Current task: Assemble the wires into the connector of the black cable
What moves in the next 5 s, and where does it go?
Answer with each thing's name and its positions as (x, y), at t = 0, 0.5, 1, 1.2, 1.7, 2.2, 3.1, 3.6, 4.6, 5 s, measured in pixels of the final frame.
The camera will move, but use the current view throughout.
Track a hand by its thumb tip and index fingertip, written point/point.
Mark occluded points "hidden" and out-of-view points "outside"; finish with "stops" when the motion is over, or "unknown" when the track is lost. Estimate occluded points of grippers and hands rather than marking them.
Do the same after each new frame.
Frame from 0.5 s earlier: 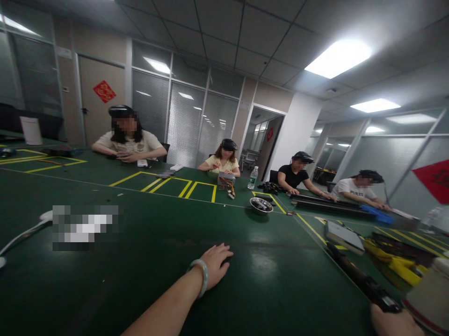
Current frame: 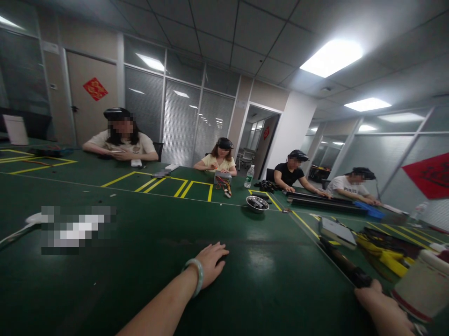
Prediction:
black electric screwdriver with connector: (344, 263) (344, 265) (321, 260) (282, 254) (191, 241) (187, 243) (192, 249) (192, 248) (193, 250) (189, 252)
black cable: hidden hidden outside (365, 325) (250, 262) (254, 288) (250, 296) (242, 297) (244, 302) (244, 301)
left hand: (224, 263)/(230, 253) (225, 263)/(230, 252) (225, 262)/(230, 251) (228, 263)/(231, 243) (215, 256)/(222, 230) (218, 251)/(220, 235) (229, 258)/(231, 249) (227, 261)/(230, 254) (226, 265)/(231, 263) (224, 263)/(228, 261)
right hand: (358, 278)/(363, 274) (352, 277)/(382, 291) (336, 277)/(348, 278) (301, 269)/(305, 261) (221, 252)/(218, 235) (246, 264)/(246, 250) (238, 266)/(238, 271) (234, 260)/(234, 262) (239, 267)/(237, 268) (236, 266)/(235, 266)

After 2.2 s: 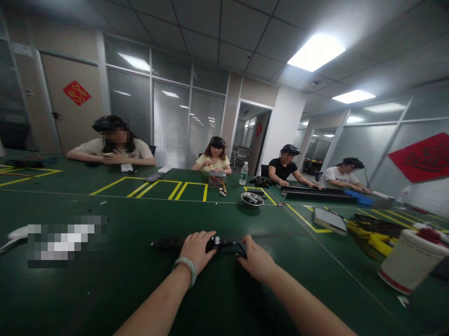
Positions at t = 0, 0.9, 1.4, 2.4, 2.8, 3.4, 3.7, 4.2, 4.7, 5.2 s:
black electric screwdriver with connector: (182, 244) (187, 249) (187, 248) (188, 250) (184, 252) (185, 250) (184, 251) stops
black cable: (251, 280) (247, 288) (239, 290) (242, 295) (242, 294) (241, 292) (242, 294) (242, 297) stops
left hand: (214, 249)/(216, 233) (225, 254)/(227, 245) (223, 257)/(226, 251) (223, 262)/(227, 258) (221, 260)/(224, 257) stops
right hand: (242, 258)/(242, 245) (234, 261)/(235, 266) (230, 255)/(231, 257) (235, 262)/(234, 263) (233, 261)/(232, 261) stops

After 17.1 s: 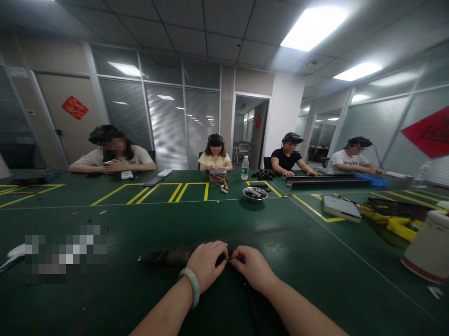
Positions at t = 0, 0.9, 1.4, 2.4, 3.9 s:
black electric screwdriver with connector: (182, 257) (181, 257) (181, 257) (181, 259) (308, 239)
black cable: (249, 299) (248, 299) (249, 300) (250, 306) (356, 294)
left hand: (223, 260)/(226, 258) (222, 261)/(227, 258) (222, 260)/(227, 259) (222, 262)/(227, 260) (222, 259)/(228, 243)
right hand: (234, 261)/(232, 262) (233, 261)/(233, 262) (234, 261)/(233, 262) (230, 260)/(231, 262) (354, 258)/(352, 266)

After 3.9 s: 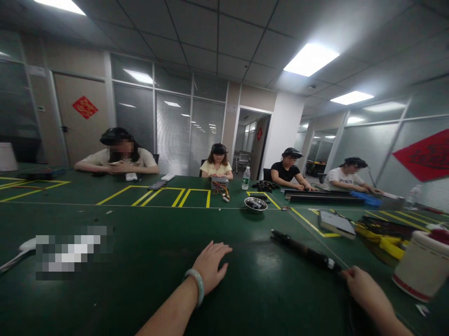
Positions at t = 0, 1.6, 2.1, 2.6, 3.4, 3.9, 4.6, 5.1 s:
black electric screwdriver with connector: (306, 252) hidden (357, 259) (356, 258) (243, 245) (174, 267) (188, 259) (189, 257)
black cable: (350, 308) hidden (377, 320) (376, 318) hidden hidden (245, 303) (244, 295)

